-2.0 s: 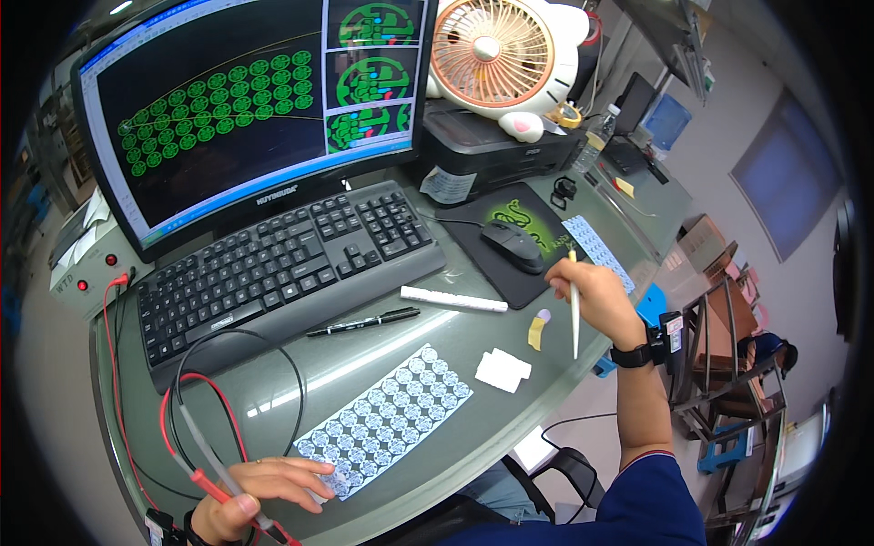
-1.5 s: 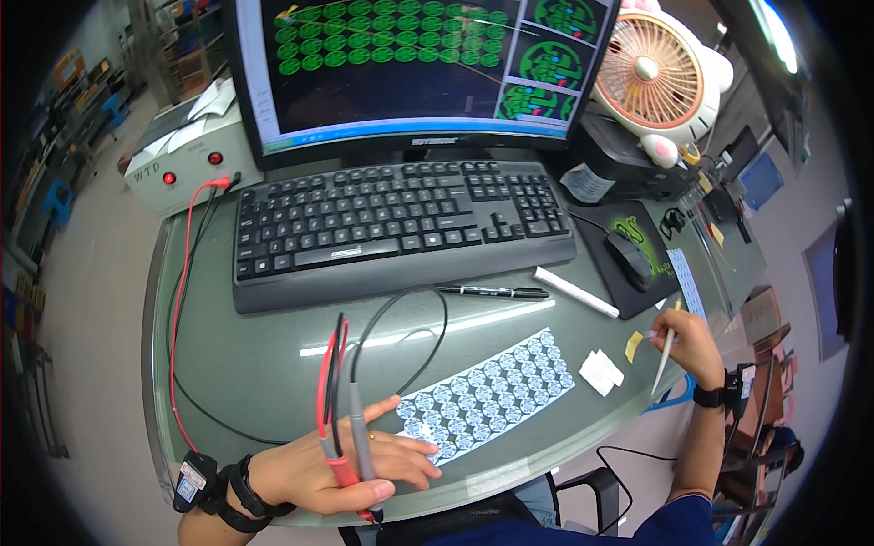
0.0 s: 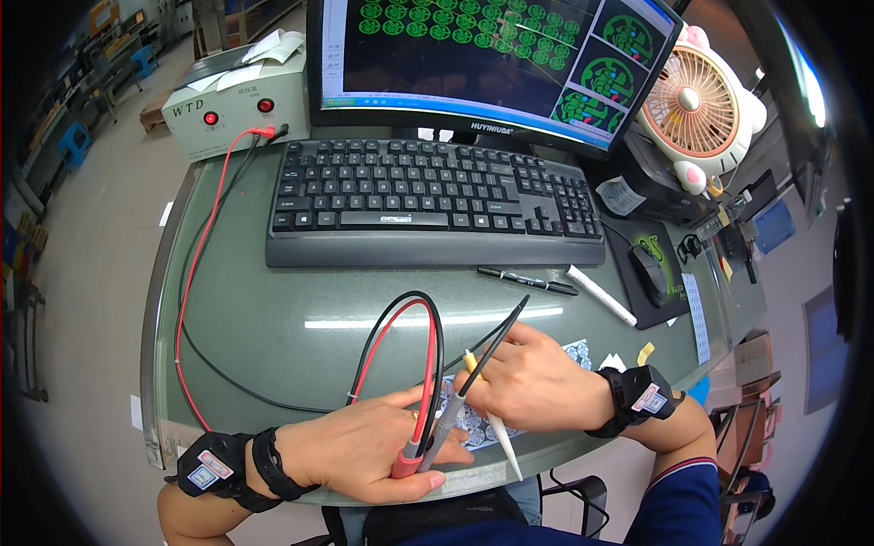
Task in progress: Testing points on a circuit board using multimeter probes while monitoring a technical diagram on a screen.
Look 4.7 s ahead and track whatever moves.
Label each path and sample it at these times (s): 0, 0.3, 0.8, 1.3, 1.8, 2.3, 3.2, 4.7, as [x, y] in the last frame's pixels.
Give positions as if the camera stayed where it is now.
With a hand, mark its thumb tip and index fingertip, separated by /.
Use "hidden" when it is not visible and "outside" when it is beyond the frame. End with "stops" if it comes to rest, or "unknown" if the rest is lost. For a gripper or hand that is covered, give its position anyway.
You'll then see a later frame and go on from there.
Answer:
red multimeter probe: [407, 461] [406, 461] [398, 474] [399, 478] [401, 489] [399, 485] [397, 492] [401, 493]
gray multimeter probe: [442, 430] [442, 429] [434, 444] [434, 456] [441, 463] [437, 459] [435, 466] [446, 460]
blue-white circuit board panel: [489, 426] [483, 427] [503, 428] [523, 431] [477, 437] [479, 437] [510, 436] [520, 438]
left hand: [432, 476]/[469, 456] [430, 476]/[478, 450] [430, 485]/[475, 456] [435, 492]/[485, 457] [438, 496]/[489, 461] [438, 495]/[477, 460] [438, 501]/[475, 463] [429, 499]/[462, 468]

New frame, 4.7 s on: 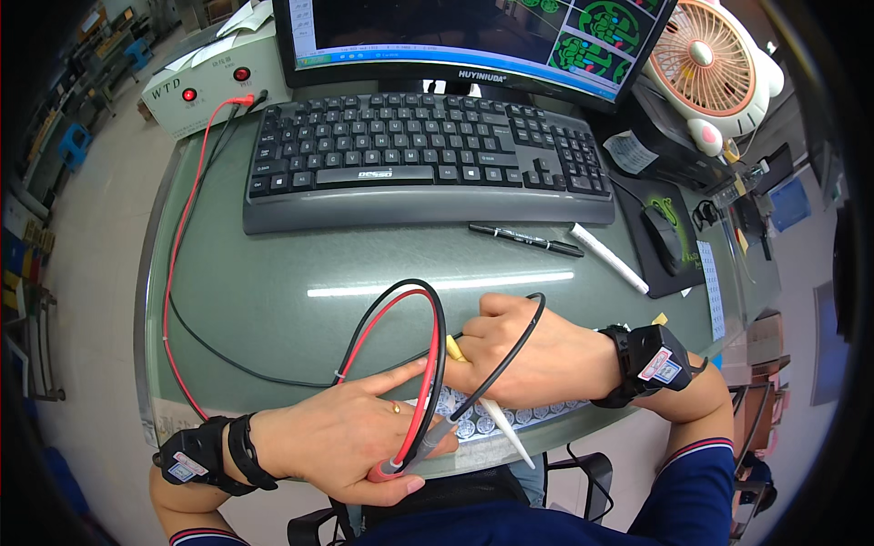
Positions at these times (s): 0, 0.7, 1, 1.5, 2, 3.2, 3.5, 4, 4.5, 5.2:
red multimeter probe: [382, 472] [384, 470] [383, 468] [378, 464] [375, 461] [361, 464] stops
gray multimeter probe: [432, 438] [436, 439] [431, 438] [422, 435] [413, 433] [388, 438] stops
white craft knife with yellow collar: [489, 403] [479, 408] [485, 408] [473, 415] [637, 375] [619, 327] [660, 345] [642, 364] [642, 356] [642, 335]
blue-white circuit board panel: [516, 415] [512, 416] [512, 414] [463, 418] [512, 376] [507, 380] stops
small white eraser: hidden hidden hidden hidden [590, 349] [635, 253] [642, 235] stops
folded white wipe: [622, 337] [622, 337] [622, 337] [622, 337] [622, 337] [622, 337] [622, 337] [618, 346] [617, 347] [624, 315]
right hand: [473, 377]/[469, 372] [460, 381]/[456, 373] [459, 381]/[455, 376] [453, 396]/[462, 382] [592, 362]/[592, 351] [615, 305]/[628, 299] [637, 333]/[650, 312] [640, 348]/[632, 337] [628, 343]/[632, 336] [622, 315]/[635, 309]

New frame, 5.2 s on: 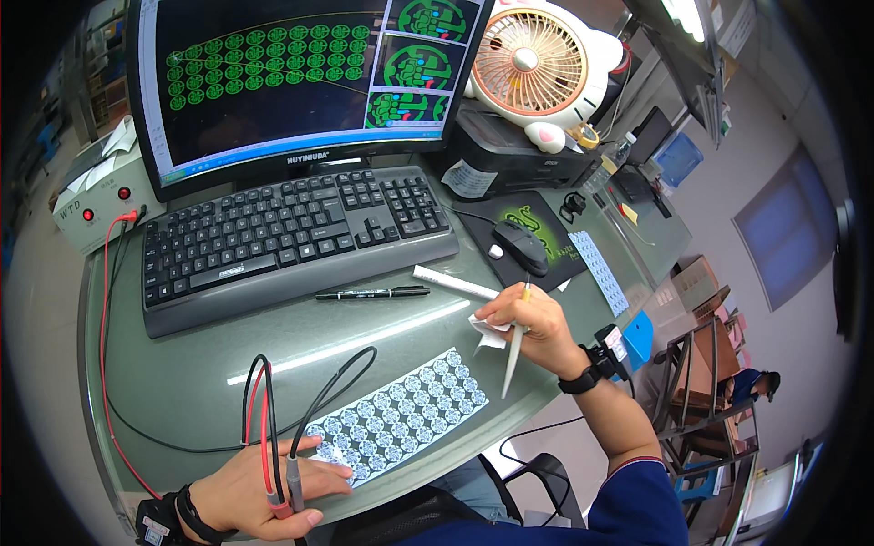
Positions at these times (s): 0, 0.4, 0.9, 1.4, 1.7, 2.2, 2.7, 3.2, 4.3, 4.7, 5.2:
red multimeter probe: [281, 509] [284, 511] [286, 512] [286, 510] [280, 511] [169, 402] [169, 365] [181, 370] [256, 403] [249, 409] [258, 407]
gray multimeter probe: [295, 485] [300, 488] [301, 490] [301, 487] [294, 486] [157, 357] [150, 338] [163, 341] [376, 376] [398, 379] [406, 371]
white craft knife with yellow collar: [516, 343] [494, 347] [484, 348] [500, 355] [525, 382] [508, 303] [426, 299] [452, 482] [421, 380] [444, 380] [439, 382]
blue-white circuit board panel: [400, 416] [402, 419] [403, 420] [404, 419] [402, 417] [399, 412] [399, 412] [414, 436] [360, 402] stops
folded white wipe: [490, 332] [464, 339] [464, 345] [479, 351] [491, 365] stops
left hand: [321, 518]/[356, 491] [323, 517]/[359, 492] [325, 518]/[358, 493] [325, 519]/[360, 493] [319, 520]/[357, 493] [161, 344]/[216, 377] [155, 320]/[195, 338] [164, 323]/[207, 341] [274, 380]/[295, 404] [293, 421]/[282, 418] [309, 421]/[285, 399]
right hand: [492, 331]/[500, 322] [473, 338]/[473, 329] [469, 336]/[470, 330] [481, 340]/[485, 335] [505, 382]/[506, 370] [470, 277]/[469, 275] [405, 291]/[412, 279] [436, 475]/[422, 467] [350, 391]/[367, 372] [378, 402]/[385, 390] [377, 390]/[390, 384]

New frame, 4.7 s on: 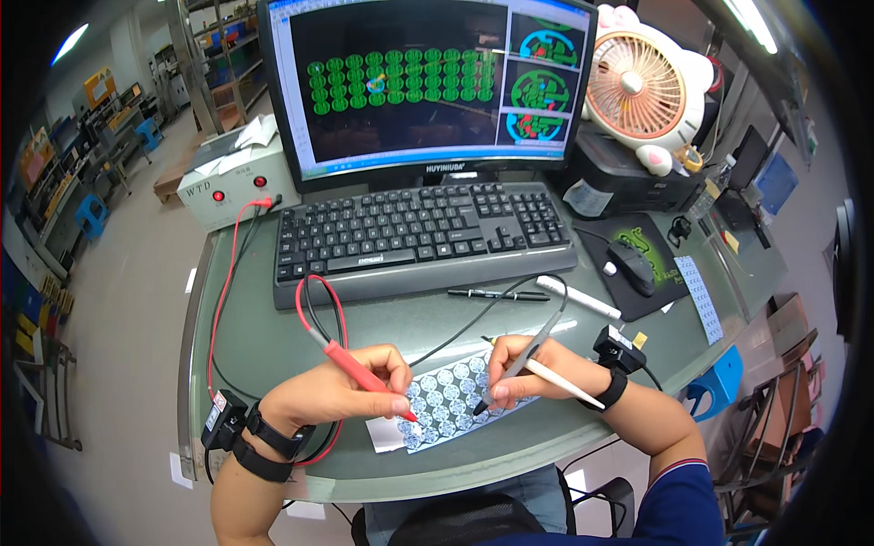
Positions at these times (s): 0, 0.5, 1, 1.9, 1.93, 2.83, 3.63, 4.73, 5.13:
red multimeter probe: [369, 381] [378, 381] [395, 392] stops
white craft knife with yellow collar: [553, 377] [548, 378] [542, 384] [531, 395] [528, 394] [533, 391] stops
left hand: [410, 396]/[398, 394] [424, 398]/[404, 377] [439, 399]/[417, 383] [436, 401]/[414, 387] [435, 399]/[413, 387] [433, 394]/[411, 382] stops

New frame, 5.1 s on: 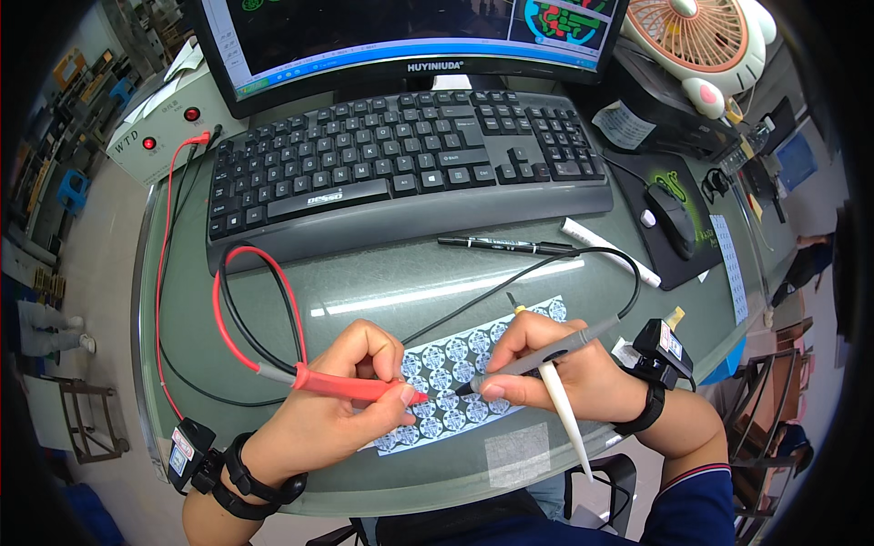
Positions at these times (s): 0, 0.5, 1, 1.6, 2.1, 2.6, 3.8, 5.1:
red multimeter probe: [355, 389] [356, 388] [355, 389] [351, 390] [368, 375] [359, 376] [356, 389] [350, 361]
gray multimeter probe: [530, 362] [530, 361] [530, 364] [529, 361] [522, 355] [521, 351] [535, 362] [328, 315]
white craft knife with yellow collar: [556, 389] [564, 393] [560, 394] [558, 391] [548, 388] [550, 387] [559, 394] [664, 267]
left hand: [410, 392]/[385, 375] [409, 391]/[383, 375] [409, 391]/[383, 378] [412, 393]/[381, 378] [416, 385]/[387, 374] [409, 384]/[379, 371] [407, 392]/[379, 379] [393, 371]/[392, 355]
right hand: [486, 396]/[499, 377] [487, 392]/[499, 376] [486, 397]/[504, 380] [483, 393]/[499, 374] [482, 387]/[493, 373] [481, 385]/[494, 368] [486, 394]/[503, 379] [660, 196]/[654, 179]

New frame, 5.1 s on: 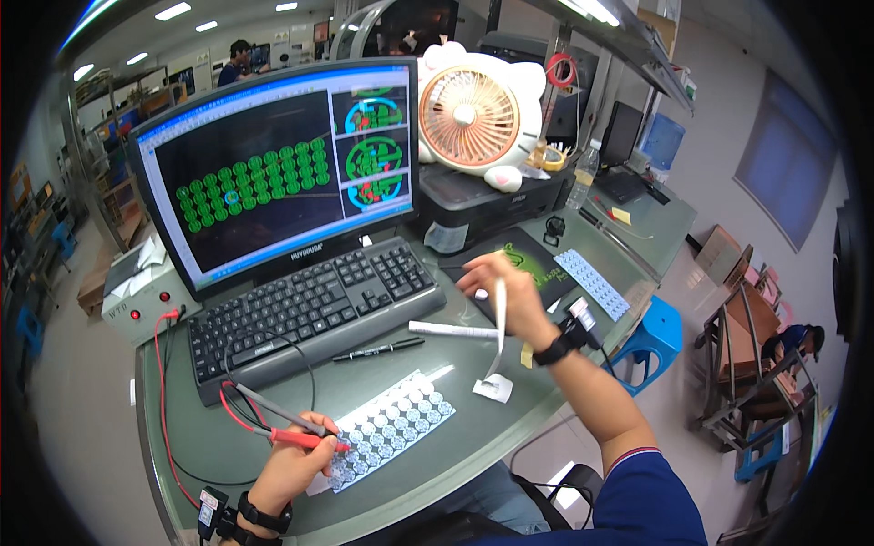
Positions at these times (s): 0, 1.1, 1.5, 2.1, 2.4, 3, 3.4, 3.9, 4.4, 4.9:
red multimeter probe: [307, 440] [322, 435] [324, 434] [328, 430] [320, 430] [315, 445] [317, 448] [317, 446] [319, 449] [322, 454]
gray multimeter probe: [287, 414] [301, 407] [300, 406] [309, 399] [328, 402] [419, 405] stops
white craft knife with yellow collar: [500, 321] [519, 299] [517, 300] [391, 411] [364, 418] [441, 415] [438, 419] stops
left hand: [334, 440]/[332, 432] [349, 439]/[350, 432] [347, 436]/[349, 428] [353, 436]/[353, 429] [350, 436]/[346, 419] [345, 445]/[331, 433] [348, 446]/[332, 439] [349, 444]/[331, 438] [353, 448]/[334, 439] [356, 454]/[336, 443]
right hand: [476, 278]/[470, 268] [507, 296]/[505, 274] [507, 294]/[506, 274] [356, 413]/[351, 386] [323, 425]/[331, 407] [396, 430]/[407, 417] [395, 436]/[406, 422] stops

